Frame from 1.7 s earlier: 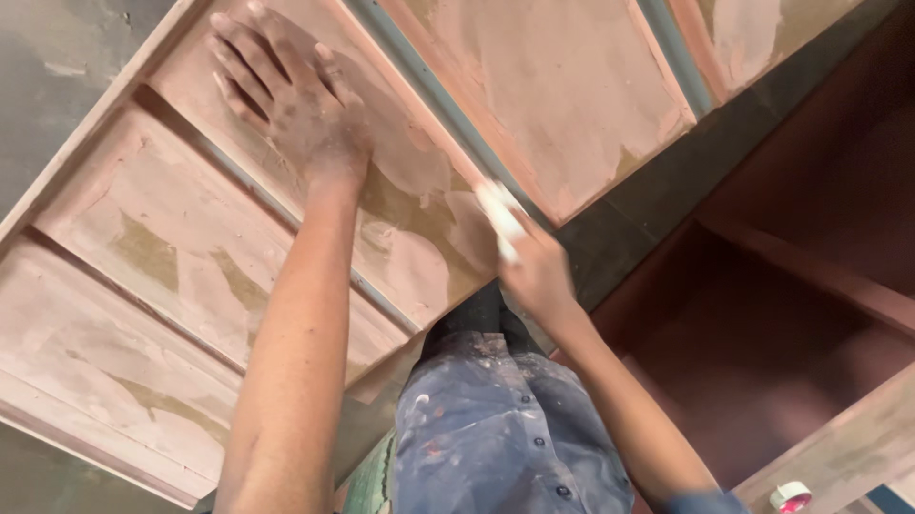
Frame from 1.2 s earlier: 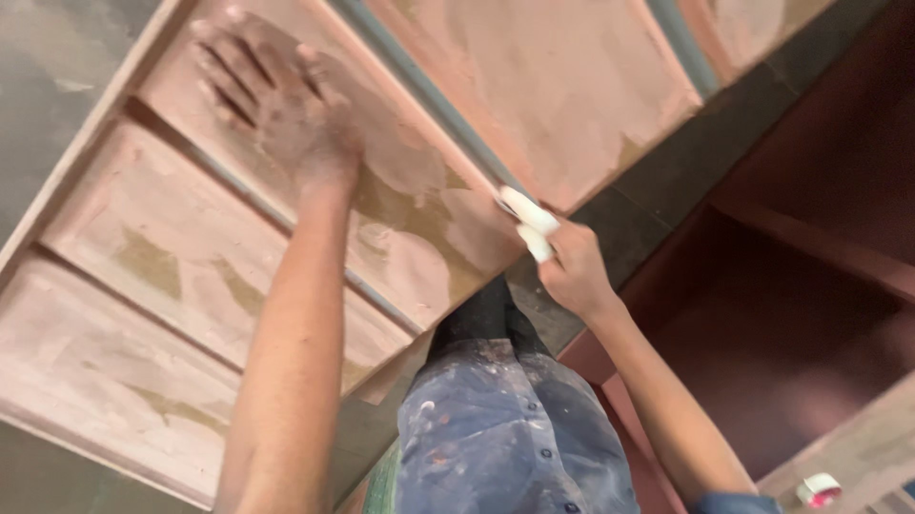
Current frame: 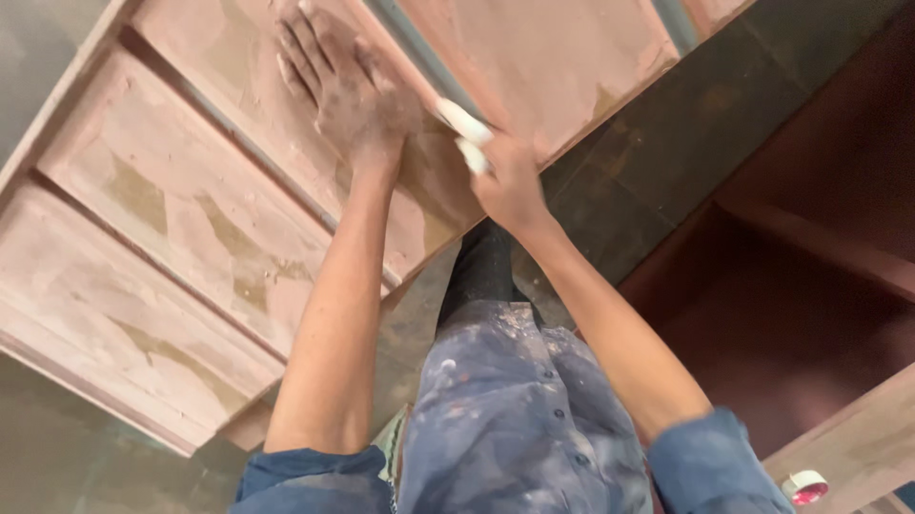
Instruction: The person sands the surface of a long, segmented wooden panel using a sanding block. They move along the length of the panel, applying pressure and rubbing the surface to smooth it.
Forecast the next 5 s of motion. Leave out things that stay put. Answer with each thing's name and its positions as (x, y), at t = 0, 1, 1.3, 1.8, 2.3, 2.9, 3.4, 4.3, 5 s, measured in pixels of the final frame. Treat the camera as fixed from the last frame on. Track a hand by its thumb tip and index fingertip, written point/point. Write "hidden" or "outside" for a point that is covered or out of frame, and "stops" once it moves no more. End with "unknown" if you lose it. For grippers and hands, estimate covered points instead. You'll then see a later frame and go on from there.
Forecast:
small gray folded sandpaper: (449, 123) outside outside outside outside outside outside (505, 122) (507, 139)
left hand: (360, 46)/(304, 8) (363, 49)/outside (387, 57)/outside (383, 45)/outside (359, 42)/outside (354, 47)/outside (354, 49)/outside (354, 38)/outside (348, 36)/outside
right hand: (477, 160)/(466, 145) (398, 18)/outside outside outside outside (379, 12)/outside (381, 8)/outside (481, 161)/(473, 92) (478, 169)/(479, 106)

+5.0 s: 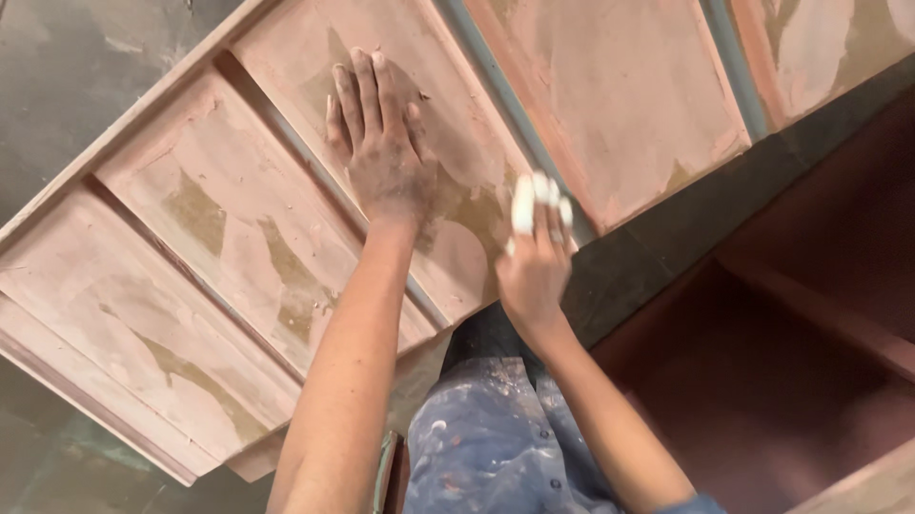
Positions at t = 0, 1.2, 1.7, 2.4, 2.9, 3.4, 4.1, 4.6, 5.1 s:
small gray folded sandpaper: (552, 207) (565, 253) (543, 200) (530, 174) (598, 251) (549, 189) (488, 83) hidden hidden
left hand: (408, 105)/(378, 55) (403, 101)/(369, 55) (406, 104)/(371, 59) (407, 101)/(372, 57) (415, 98)/(379, 55) (420, 93)/(389, 54) (424, 95)/(380, 51) (429, 103)/(383, 52) (418, 102)/(374, 42)
right hand: (521, 231)/(528, 177) (576, 299)/(568, 251) (541, 237)/(528, 197) (549, 222)/(536, 189) (612, 283)/(597, 243) (572, 232)/(556, 195) (501, 152)/(486, 118) (446, 65)/(423, 28) (450, 58)/(443, 38)

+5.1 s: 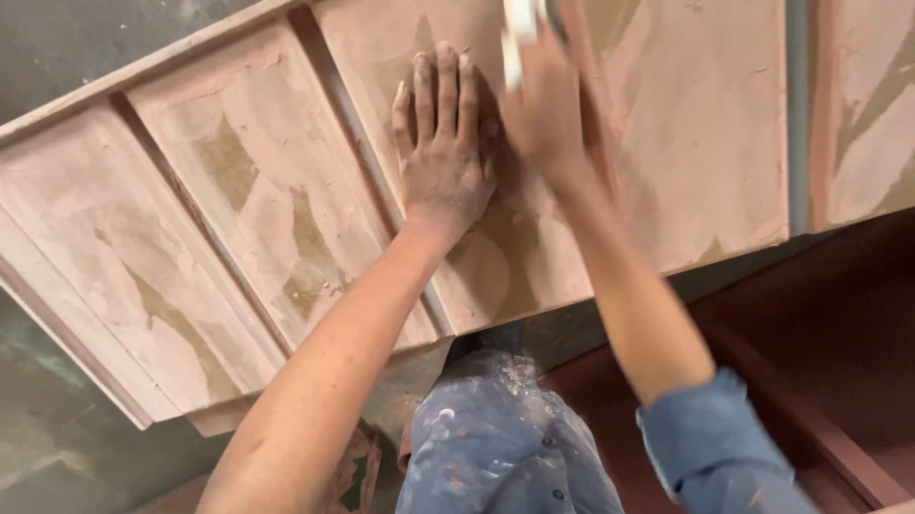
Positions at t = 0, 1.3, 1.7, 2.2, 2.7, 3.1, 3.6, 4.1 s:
small gray folded sandpaper: hidden hidden (596, 223) (636, 398) (666, 342) (633, 328) (516, 176) (521, 193)
left hand: (486, 124)/(460, 58) (485, 123)/(459, 64) (497, 112)/(472, 54) (520, 145)/(518, 91) (531, 178)/(545, 140) (639, 354)/(635, 317) (505, 218)/(541, 186) (492, 202)/(528, 190)

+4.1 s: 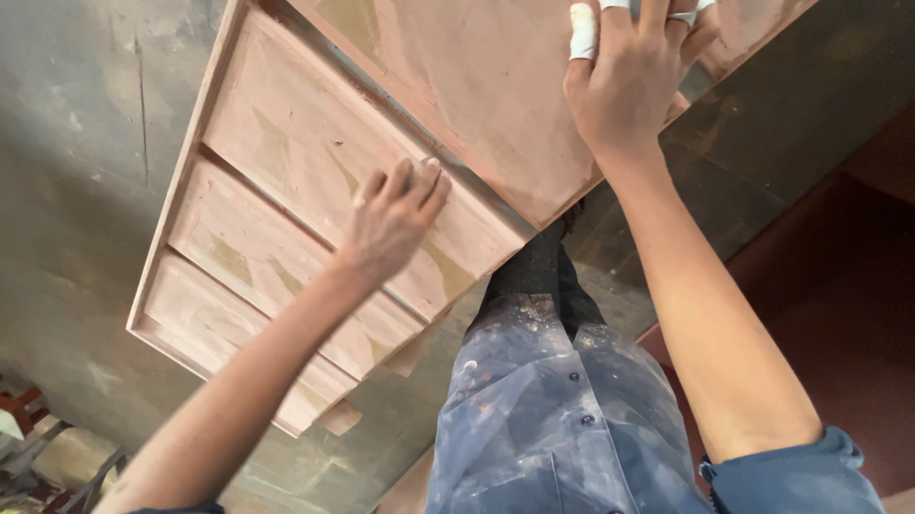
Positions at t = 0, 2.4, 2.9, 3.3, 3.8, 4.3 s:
small gray folded sandpaper: (425, 168) (503, 238) (519, 232) (367, 96) (365, 101) (351, 103)
left hand: (401, 187)/(430, 164) (507, 278)/(509, 228) (513, 270)/(522, 230) (371, 134)/(396, 108) (353, 121)/(374, 112) (338, 108)/(354, 107)

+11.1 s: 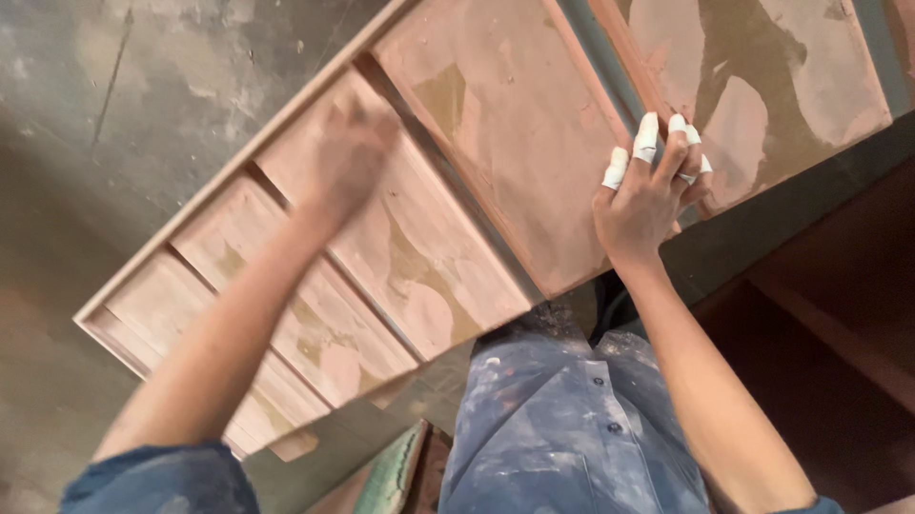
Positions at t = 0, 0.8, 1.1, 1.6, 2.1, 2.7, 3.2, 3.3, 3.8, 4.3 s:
small gray folded sandpaper: (410, 190) (502, 362) (550, 279) (512, 221) (477, 116) (623, 326) (708, 339) (698, 345) (610, 176) (572, 187)
left hand: (383, 148)/(392, 134) (507, 366)/(513, 376) (548, 309)/(553, 308) (407, 160)/(353, 139) (401, 134)/(346, 109) (407, 153)/(353, 136) (493, 273)/(493, 247) (481, 273)/(482, 248) (482, 215)/(476, 212) (465, 128)/(408, 131)
right hand: (618, 150)/(651, 125) (607, 273)/(600, 246) (558, 303)/(546, 272) (508, 229)/(511, 196) (486, 143)/(483, 122) (623, 343)/(621, 326) (719, 348)/(720, 314) (703, 331)/(702, 297) (616, 199)/(614, 171) (579, 199)/(571, 167)

